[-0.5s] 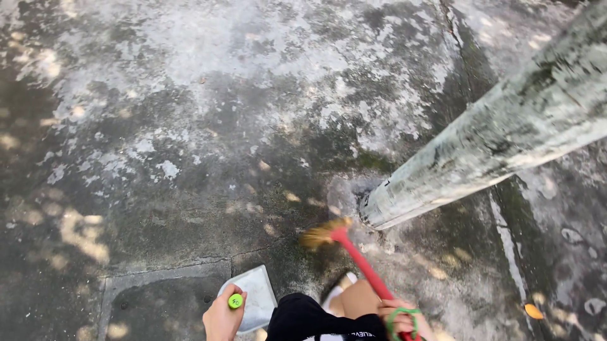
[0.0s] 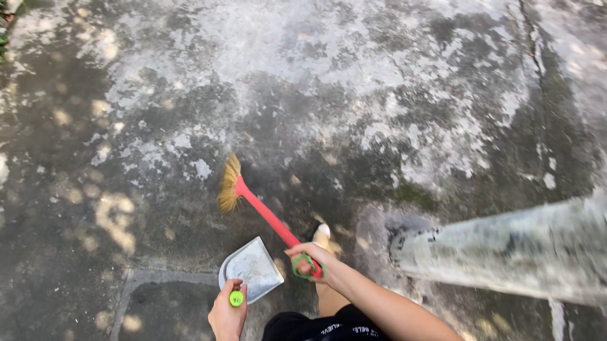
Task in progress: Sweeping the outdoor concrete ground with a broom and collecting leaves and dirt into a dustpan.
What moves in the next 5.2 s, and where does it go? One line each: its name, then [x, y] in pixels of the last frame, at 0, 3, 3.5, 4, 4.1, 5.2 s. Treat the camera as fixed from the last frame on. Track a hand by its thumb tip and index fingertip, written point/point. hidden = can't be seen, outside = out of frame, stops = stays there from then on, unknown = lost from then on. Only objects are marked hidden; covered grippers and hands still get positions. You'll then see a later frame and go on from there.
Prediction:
straw broom with red handle: [266, 214] hidden [508, 127] [498, 138] [504, 141] [565, 188]
grey dustpan with green-tipped handle: [252, 270] hidden hidden [466, 65] [467, 64] outside

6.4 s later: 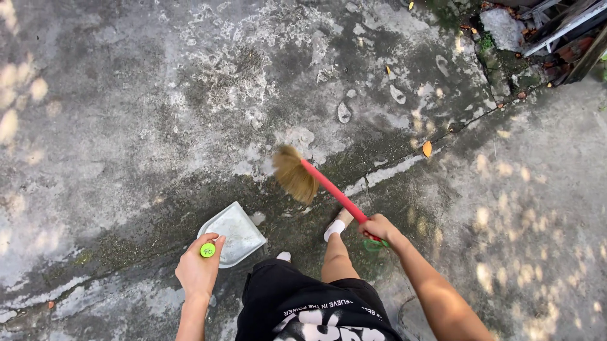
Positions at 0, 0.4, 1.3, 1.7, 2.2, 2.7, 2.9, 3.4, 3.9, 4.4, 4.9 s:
straw broom with red handle: [329, 188] [365, 178] [404, 131] [449, 140] [471, 135] [449, 52] [476, 47] [452, 1] outside outside outside
grey dustpan with green-tipped handle: [232, 234] [289, 175] [350, 125] [357, 118] [367, 97] [360, 70] [358, 65] [412, 14] outside outside outside
large orange leaf: [427, 149] [427, 149] [427, 149] [427, 149] [470, 97] outside [271, 22] stops
left hand: [222, 239]/[216, 238] [272, 181]/[265, 182] [342, 102]/[336, 103] [356, 85]/[349, 87] [377, 75]/[368, 77] [388, 60]/[379, 63] [386, 56]/[376, 60] [403, 1]/[395, 4] outside outside outside
right hand: [359, 233]/[365, 236] [404, 252]/[406, 246] [416, 175]/[421, 177] [463, 213]/[461, 213] [465, 165]/[466, 170] [476, 111]/[471, 111] [481, 92]/[480, 95] [476, 38]/[473, 42] [547, 4]/[546, 5] [577, 2]/[576, 9] [552, 4]/[551, 10]

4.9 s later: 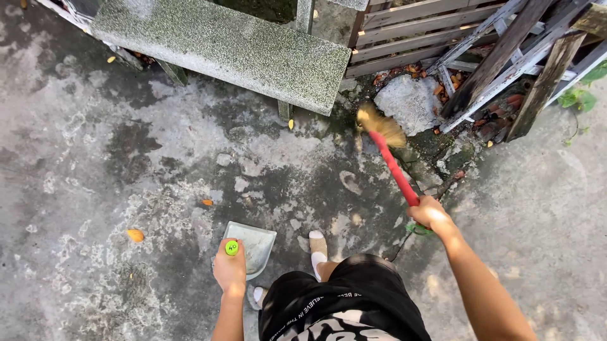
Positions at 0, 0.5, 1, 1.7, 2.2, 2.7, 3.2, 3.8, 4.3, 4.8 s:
straw broom with red handle: [392, 166] [396, 165] [386, 176] [374, 178] [369, 175] [353, 154] [326, 193] [311, 200] [201, 226] [255, 208]
grey dustpan with green-tipped handle: [249, 249] [248, 255] [247, 260] [246, 264] [243, 263] [242, 263] [239, 262] [207, 278] outside outside
small yellow leaf: [291, 124] [291, 124] [291, 124] [291, 124] [291, 124] [291, 124] [248, 175] [200, 199] stops
small reddish leaf: hidden hidden hidden [296, 150] [166, 231] stops
left hand: [240, 242]/[236, 243] [226, 257]/[223, 257] [227, 262]/[224, 262] [221, 271]/[219, 270] [219, 275]/[217, 275] [218, 266]/[215, 265] [216, 267]/[213, 266] [189, 308]/[186, 309] outside outside
right hand: [412, 213]/[417, 212] [417, 217]/[421, 198] [430, 236]/[430, 211] [413, 235]/[412, 212] [398, 213]/[396, 198] [365, 190]/[368, 171] [383, 238]/[379, 215] [336, 231]/[342, 234] [260, 234]/[261, 233] [280, 220]/[286, 216]

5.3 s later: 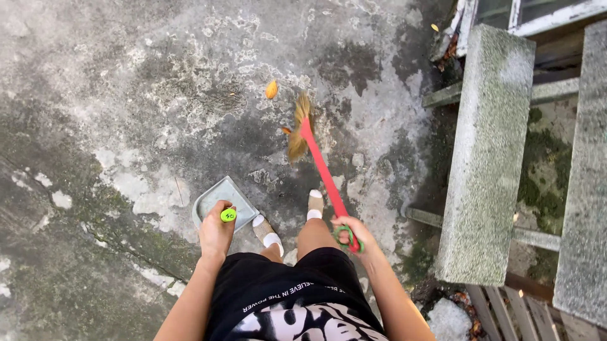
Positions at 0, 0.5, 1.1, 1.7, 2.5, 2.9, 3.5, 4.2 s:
straw broom with red handle: [322, 170] [375, 159] [282, 94] [171, 198] [262, 86] [301, 44] [269, 97] [252, 45]
grey dustpan with green-tipped handle: [225, 204] [241, 177] [210, 182] [184, 226] [175, 181] [182, 117] [192, 109] [177, 151]
large orange leaf: [271, 89] [271, 89] [271, 89] [271, 89] [271, 89] [271, 89] [245, 107] [172, 156]
left hand: [233, 209]/[228, 205] [226, 189]/[221, 188] [204, 209]/[198, 210] [199, 233]/[199, 235] [190, 183]/[187, 186] [192, 128]/[189, 130] [199, 113]/[195, 113] [177, 192]/[171, 191]
right hand: [336, 222]/[336, 222] [379, 198]/[383, 200] [306, 120]/[312, 124] [226, 187]/[234, 181] [317, 94]/[323, 97] [372, 67]/[379, 67] [328, 101]/[333, 98] [316, 60]/[322, 57]

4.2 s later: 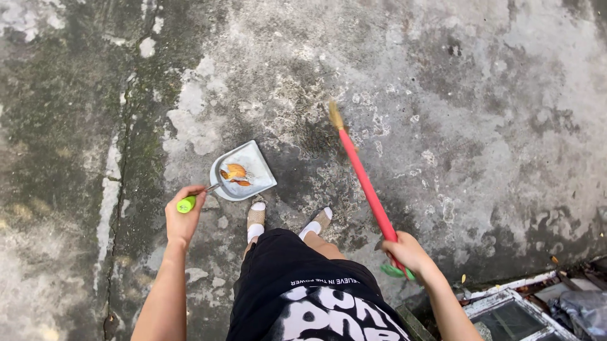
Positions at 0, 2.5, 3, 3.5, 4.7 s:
straw broom with red handle: [364, 182] hidden hidden [465, 35] outside
grey dustpan with green-tipped handle: [243, 171] [293, 90] outside outside outside
large orange leaf: [236, 170] [284, 92] outside outside outside
left hand: [206, 194]/[204, 187] [232, 64]/[233, 78] outside outside outside

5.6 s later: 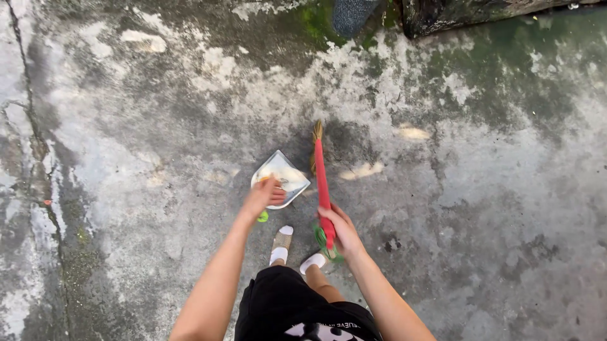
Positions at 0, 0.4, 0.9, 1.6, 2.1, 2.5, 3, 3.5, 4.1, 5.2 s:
straw broom with red handle: [322, 185] [294, 158] [198, 178] [240, 189] [371, 166] [459, 155] [412, 106] [483, 116] [594, 83] outside
grey dustpan with green-tipped handle: [280, 179] [280, 179] [280, 179] [338, 174] [465, 230] [470, 266] [464, 260] [485, 242] [520, 213] [553, 202]
large orange leaf: [263, 181] [261, 180] [261, 180] [326, 176] [449, 226] [457, 257] [457, 250] [472, 236] [509, 205] hidden
left hand: [274, 177]/[280, 185] [304, 166]/[306, 171] [191, 228]/[198, 224] [265, 209]/[263, 214] [390, 195]/[387, 198] [439, 169]/[436, 170] [415, 129]/[410, 131] [487, 136]/[483, 135] [570, 89]/[569, 94] outside/[603, 95]
right hand: [323, 211]/[320, 203] [304, 210]/[297, 218] [257, 210]/[250, 221] [367, 250]/[357, 251] [439, 276]/[436, 277] [453, 280]/[445, 279] [458, 261]/[445, 256] [490, 245]/[483, 241] [522, 222]/[499, 217] [564, 223]/[543, 215]

